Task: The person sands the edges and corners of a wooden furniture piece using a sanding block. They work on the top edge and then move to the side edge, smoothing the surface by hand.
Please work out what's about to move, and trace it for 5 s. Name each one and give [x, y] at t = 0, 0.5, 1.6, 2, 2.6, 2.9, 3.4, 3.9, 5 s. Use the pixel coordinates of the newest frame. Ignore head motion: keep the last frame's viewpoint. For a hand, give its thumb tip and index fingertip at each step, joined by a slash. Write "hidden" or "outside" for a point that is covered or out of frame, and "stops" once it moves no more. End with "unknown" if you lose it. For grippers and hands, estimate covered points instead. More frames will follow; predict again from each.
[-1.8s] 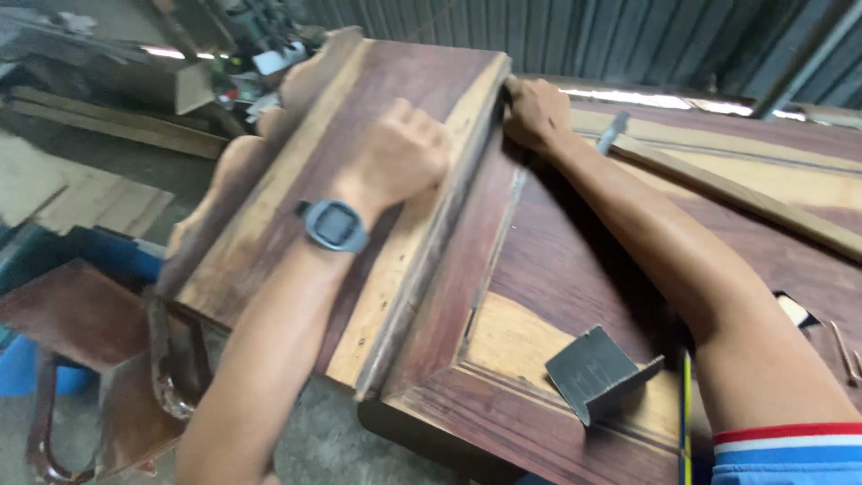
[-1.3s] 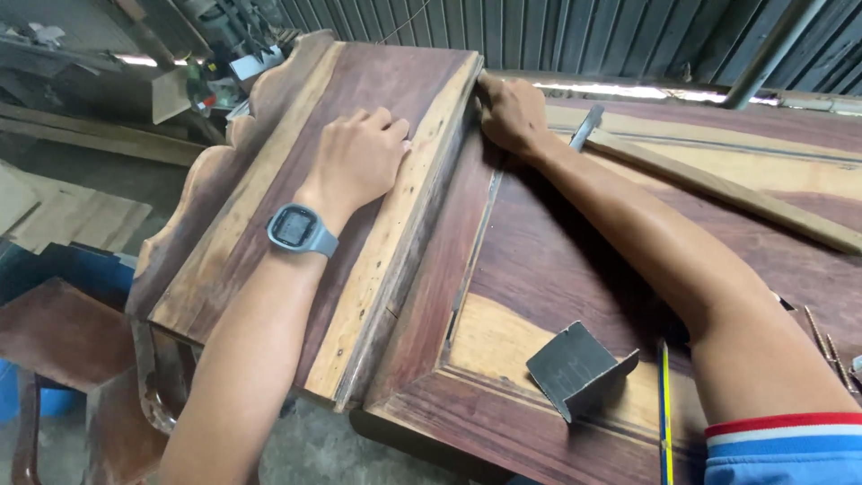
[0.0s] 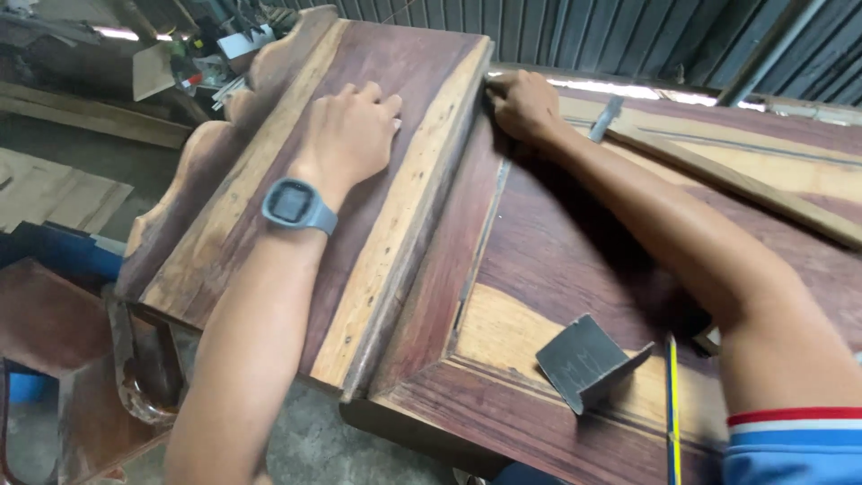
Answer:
small folded dark sandpaper piece: [489, 94] [486, 106] [467, 152] [525, 105] [417, 146] [431, 224] [426, 225] [468, 237] [455, 192]
left hand: [392, 120]/[390, 111] [385, 127]/[395, 116] [386, 115]/[384, 120] [385, 125]/[386, 127] [400, 145]/[393, 150] [427, 216]/[400, 230] [422, 269]/[426, 238] [466, 257]/[459, 250] [448, 213]/[450, 192]
right hand: [490, 88]/[484, 94] [491, 112]/[491, 114] [471, 150]/[479, 158] [526, 108]/[545, 131] [536, 150]/[520, 120] [588, 164]/[566, 171] [563, 154]/[553, 159] [568, 155]/[556, 155] [595, 156]/[585, 170]

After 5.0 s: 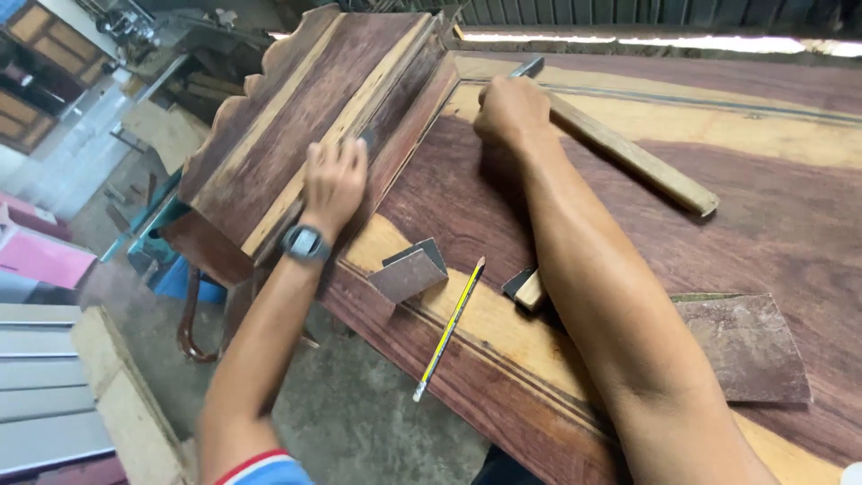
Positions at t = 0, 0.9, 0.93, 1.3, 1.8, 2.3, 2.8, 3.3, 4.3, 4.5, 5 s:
small folded dark sandpaper piece: [366, 140] [388, 112] [382, 120] [344, 175] [354, 164] [385, 114] [339, 180] [386, 120] [370, 143] [351, 170] [406, 92]
left hand: [360, 156]/[362, 140] [384, 121]/[384, 116] [375, 132]/[377, 125] [341, 186]/[340, 181] [344, 179]/[348, 166] [385, 131]/[383, 134] [338, 200]/[332, 185] [378, 138]/[376, 132] [359, 164]/[358, 153] [345, 181]/[345, 178] [395, 106]/[397, 104]
right hand: [496, 111]/[488, 123] [486, 114]/[485, 119] [489, 116]/[487, 121] [497, 119]/[491, 126] [498, 116]/[491, 127] [501, 116]/[493, 127] [502, 118]/[490, 129] [500, 118]/[488, 130] [505, 121]/[492, 131] stops

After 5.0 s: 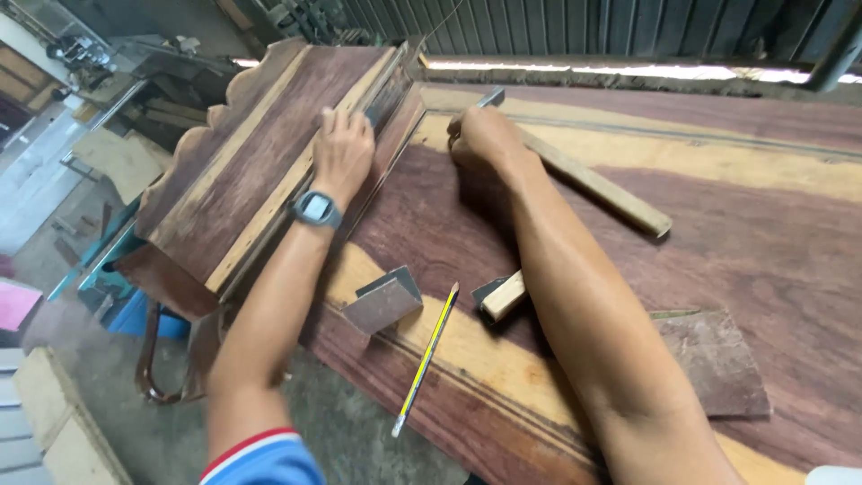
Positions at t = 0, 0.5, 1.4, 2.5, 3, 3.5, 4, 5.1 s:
small folded dark sandpaper piece: [370, 117] [352, 148] [386, 96] [411, 75] [415, 75] [371, 121] [249, 292] [211, 280]
left hand: [360, 130]/[362, 128] [328, 165]/[337, 155] [375, 109]/[376, 105] [403, 89]/[399, 88] [411, 87]/[406, 92] [364, 139]/[365, 136] [239, 309]/[242, 322] [207, 276]/[189, 269]
right hand: [470, 144]/[446, 141] [470, 146]/[457, 152] [472, 144]/[457, 155] [479, 148]/[461, 152] [481, 147]/[460, 151] [475, 147]/[466, 154] [470, 145]/[461, 145] [222, 295]/[216, 295]

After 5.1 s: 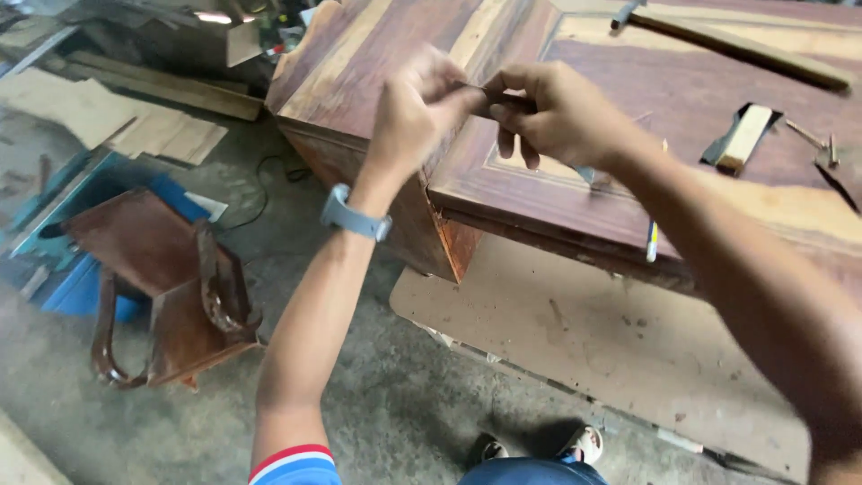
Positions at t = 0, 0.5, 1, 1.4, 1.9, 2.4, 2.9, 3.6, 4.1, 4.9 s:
small folded dark sandpaper piece: [488, 98] [434, 153] [434, 148] [426, 163] [435, 161] [435, 161] [434, 166] [433, 171] stops
left hand: [482, 95]/[468, 84] [410, 75]/[397, 77] [407, 75]/[395, 78] [403, 74]/[393, 79] [399, 78]/[393, 81] [401, 77]/[394, 82] [404, 76]/[394, 75] [403, 74]/[395, 70] stops
right hand: [495, 116]/[483, 119] [427, 172]/[442, 140] [432, 159]/[444, 128] [428, 189]/[435, 145] [472, 177]/[444, 130] [460, 169]/[457, 113] [457, 170]/[456, 117] [469, 181]/[449, 132] [453, 175]/[452, 119] [455, 189]/[442, 136]

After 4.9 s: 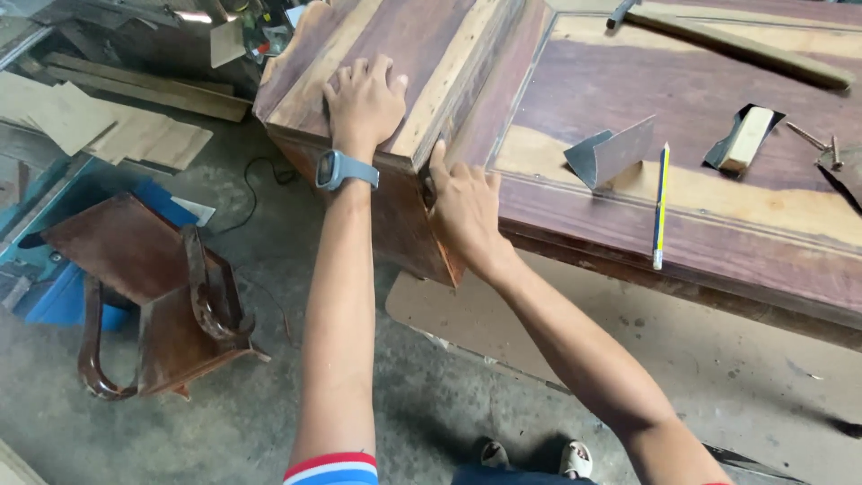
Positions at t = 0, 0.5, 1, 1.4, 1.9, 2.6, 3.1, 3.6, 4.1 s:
small folded dark sandpaper piece: [430, 178] [424, 179] [434, 166] [423, 182] [432, 177] [430, 188] [394, 241] [478, 298] [523, 309]
left hand: [401, 78]/[390, 70] [401, 77]/[391, 73] [401, 77]/[391, 68] [403, 75]/[392, 71] [401, 78]/[392, 74] [404, 78]/[393, 76] [398, 74]/[390, 81] [478, 300]/[480, 321] [450, 227]/[408, 190]
right hand: [456, 195]/[441, 141] [426, 185]/[437, 145] [460, 181]/[453, 123] [430, 192]/[434, 153] [452, 187]/[451, 136] [458, 212]/[440, 159] [426, 281]/[399, 244] [497, 314]/[479, 308] [524, 326]/[520, 307]

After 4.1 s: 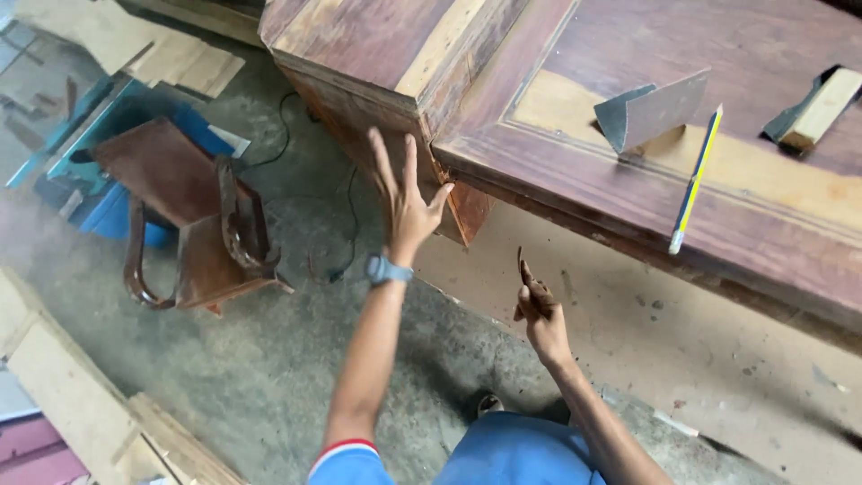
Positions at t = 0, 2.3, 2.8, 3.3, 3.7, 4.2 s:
small folded dark sandpaper piece: [527, 273] [475, 225] [465, 214] [425, 207] [406, 144] [375, 169]
right hand: [525, 290]/[524, 271] [476, 222]/[474, 225] [456, 231]/[466, 212] [426, 233]/[425, 205] [423, 174]/[393, 130] [390, 201]/[378, 182]

